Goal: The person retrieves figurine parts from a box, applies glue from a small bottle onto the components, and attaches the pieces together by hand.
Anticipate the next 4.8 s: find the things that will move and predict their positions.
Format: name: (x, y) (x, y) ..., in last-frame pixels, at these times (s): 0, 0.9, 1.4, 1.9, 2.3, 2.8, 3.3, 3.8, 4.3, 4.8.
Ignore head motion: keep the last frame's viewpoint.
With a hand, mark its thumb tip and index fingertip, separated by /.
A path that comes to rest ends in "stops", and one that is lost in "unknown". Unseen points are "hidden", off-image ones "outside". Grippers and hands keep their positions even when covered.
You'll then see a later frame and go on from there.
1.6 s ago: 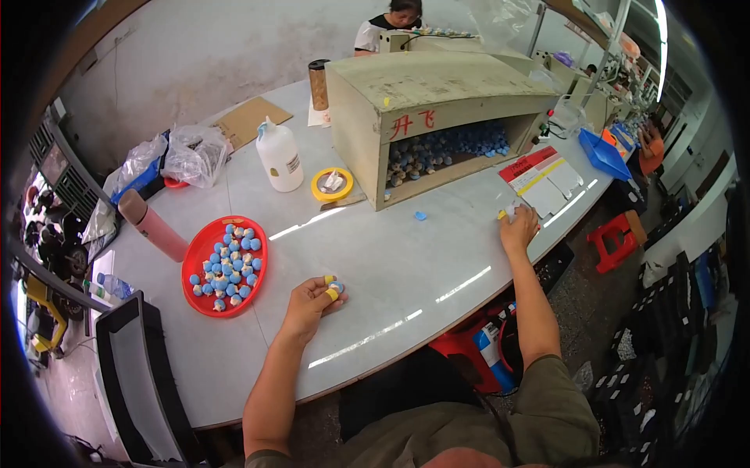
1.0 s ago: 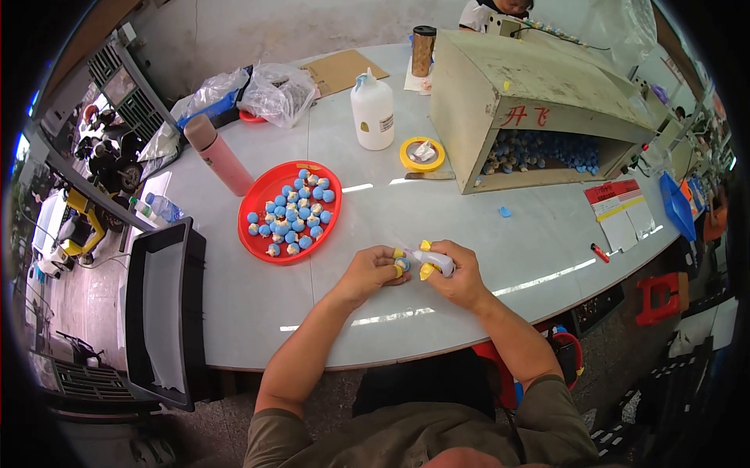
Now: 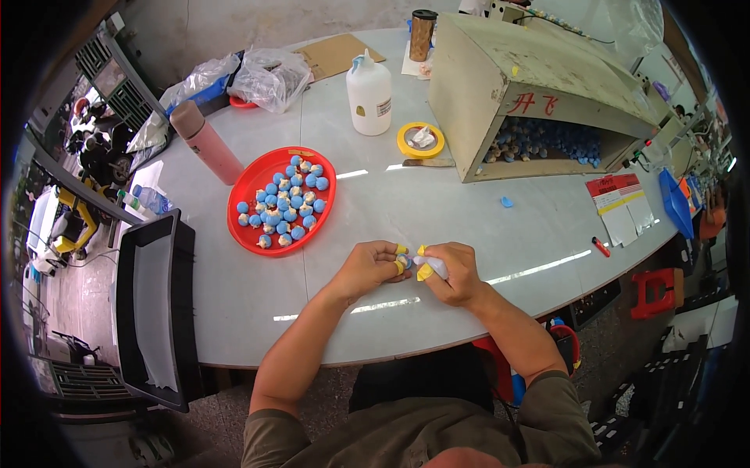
small glue bottle: (435, 267) (431, 273) (433, 273) (430, 272) (466, 238) (576, 236) stops
blue and cream figurine head: (404, 260) (402, 259) (401, 258) (401, 259) (397, 253) (397, 250) (392, 246) (399, 244) (395, 241) (400, 237)
small blue figurine hair piece: (506, 201) (506, 201) (506, 201) (506, 201) (506, 201) (506, 201) (506, 201) (452, 213) (397, 242) (403, 238)
left hand: (402, 265)/(407, 253) (400, 259)/(403, 250) (401, 259)/(404, 252) (402, 258)/(405, 252) (396, 255)/(398, 247) (398, 255)/(398, 245) (394, 250)/(393, 240) (402, 247)/(400, 240) (397, 243)/(395, 235) (391, 240)/(396, 231)
right hand: (428, 266)/(428, 252) (421, 274)/(425, 259) (422, 273)/(426, 260) (421, 272)/(425, 259) (458, 244)/(466, 227) (567, 238)/(576, 234) (528, 205)/(525, 196) (466, 214)/(461, 206) (414, 245)/(410, 235) (414, 240)/(413, 226)

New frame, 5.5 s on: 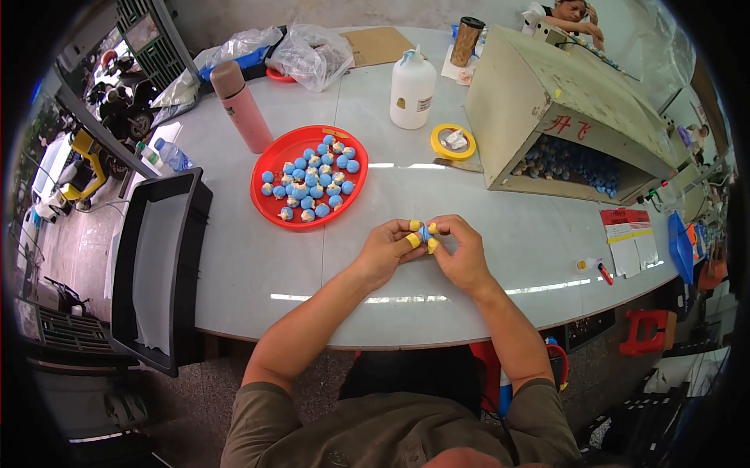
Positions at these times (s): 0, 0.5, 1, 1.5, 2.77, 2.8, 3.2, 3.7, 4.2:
left hand: (418, 235)/(421, 227) (419, 235)/(422, 231) (412, 230)/(418, 237) (415, 237)/(418, 239) (419, 234)/(419, 235) (419, 231)/(419, 231) (414, 226)/(415, 221) (413, 242)/(415, 237) (412, 246)/(413, 240)
right hand: (437, 240)/(438, 227) (436, 239)/(436, 229) (421, 239)/(425, 239) (428, 234)/(430, 245) (432, 232)/(432, 240) (433, 231)/(432, 237) (430, 231)/(428, 226) (432, 242)/(427, 236) (432, 246)/(426, 239)

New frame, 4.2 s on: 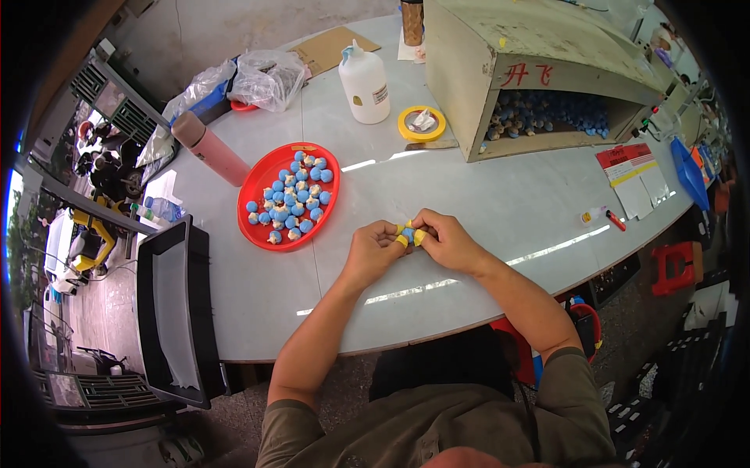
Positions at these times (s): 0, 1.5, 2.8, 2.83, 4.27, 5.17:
blue and cream figurine head: (408, 234) (408, 233) (405, 227) (405, 227) (333, 192) hidden
left hand: (403, 240)/(404, 233) (402, 236)/(404, 232) (400, 229)/(400, 216) (401, 230)/(401, 216) (330, 198)/(338, 189) (381, 216)/(391, 210)
right hand: (423, 235)/(415, 229) (422, 234)/(412, 226) (415, 229)/(411, 229) (415, 229)/(411, 229) (422, 223)/(419, 207) (528, 140)/(539, 129)

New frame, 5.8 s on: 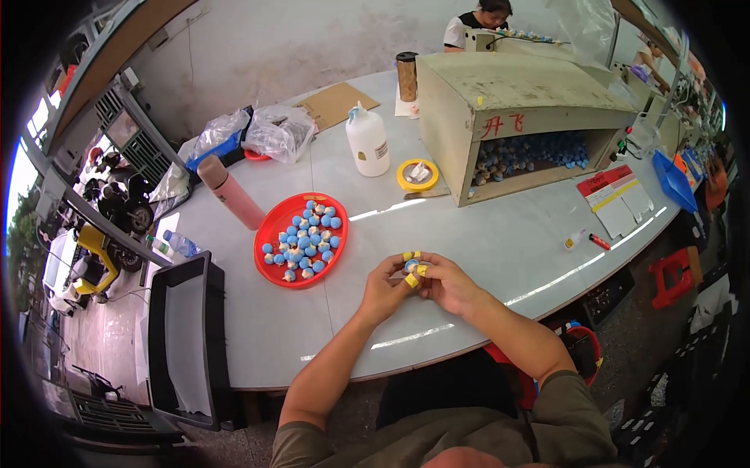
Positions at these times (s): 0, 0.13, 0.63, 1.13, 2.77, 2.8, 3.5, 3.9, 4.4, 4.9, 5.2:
small glue bottle: (574, 240) (574, 240) (571, 240) (432, 267) (439, 293) (438, 293) (440, 293) (440, 293) (472, 261) (585, 243) (580, 239)
blue and cream figurine head: (412, 268) (408, 269) (407, 280) (413, 283) (416, 285) (415, 285) (416, 287) (416, 286) (411, 282) (406, 278) (402, 278)
left hand: (415, 274)/(407, 254) (411, 273)/(406, 256) (407, 281)/(407, 270) (411, 284)/(415, 278) (413, 283)/(418, 281) (413, 282)/(418, 281) (414, 285)/(420, 282) (413, 284)/(419, 282) (409, 282)/(413, 279) (403, 277)/(405, 271) (401, 279)/(402, 273)
right hand: (420, 265)/(413, 255) (421, 269)/(413, 259) (562, 242)/(581, 235) (436, 273)/(433, 255) (431, 295)/(432, 282) (431, 296)/(432, 283) (431, 295)/(434, 282) (430, 295)/(435, 283) (468, 269)/(474, 249) (578, 240)/(587, 236) (574, 245)/(580, 242)

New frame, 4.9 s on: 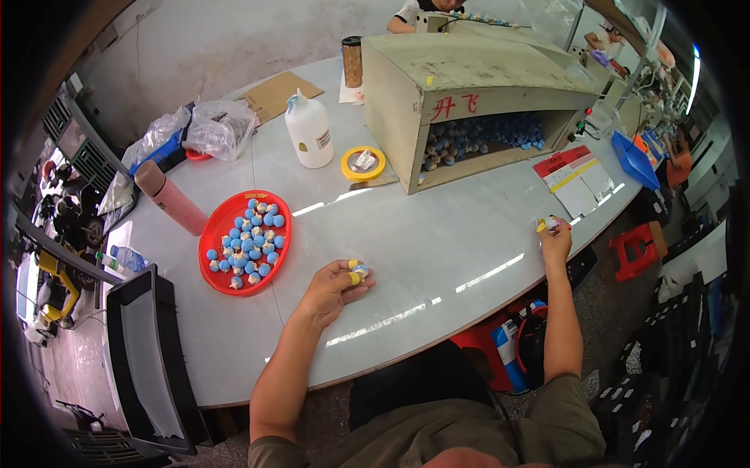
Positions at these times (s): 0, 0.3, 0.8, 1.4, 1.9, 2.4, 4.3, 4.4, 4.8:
blue and cream figurine head: (362, 273) (357, 273) (361, 273) (362, 273) (359, 266) (357, 257) (363, 268) stops
small blue figurine hair piece: hidden hidden hidden hidden (456, 173) (366, 254) (368, 263) (369, 264) (362, 268)
left hand: (358, 272)/(360, 265) (357, 274)/(358, 268) (359, 274)/(357, 268) (361, 275)/(359, 266) (360, 267)/(357, 261) (351, 258)/(353, 253) (359, 261)/(364, 262) (358, 261)/(364, 263) (352, 261)/(357, 265)
right hand: (541, 222)/(549, 218) (536, 227)/(543, 224) (537, 220)/(545, 216) (472, 161)/(471, 154) (456, 179)/(458, 168) (372, 259)/(370, 246) (369, 268)/(370, 262) (368, 269)/(370, 263) (361, 257)/(367, 266)

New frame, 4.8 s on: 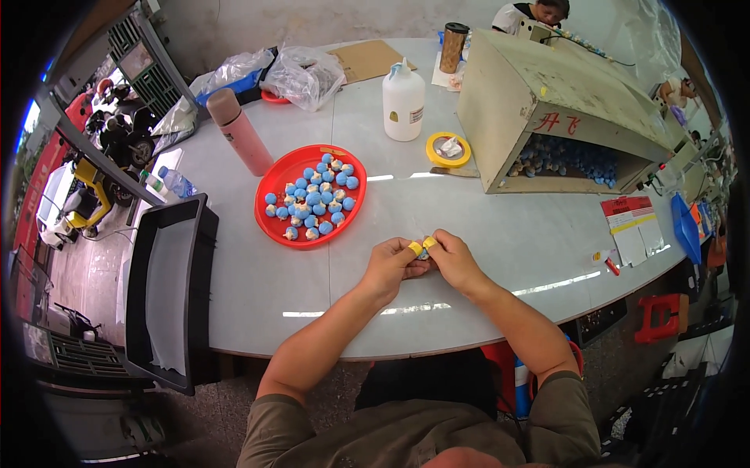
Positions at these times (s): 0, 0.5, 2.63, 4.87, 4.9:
blue and cream figurine head: (423, 253) (418, 255) (416, 252) (411, 239) (411, 240)
small blue figurine hair piece: (424, 252) (419, 255) (417, 252) (412, 238) (412, 238)
left hand: (418, 242)/(421, 247) (414, 243)/(416, 248) (412, 241)/(414, 244) (405, 238)/(407, 236) (404, 238)/(407, 236)
right hand: (427, 241)/(428, 251) (427, 241)/(428, 248) (425, 237)/(426, 247) (419, 238)/(414, 237) (419, 238)/(414, 237)

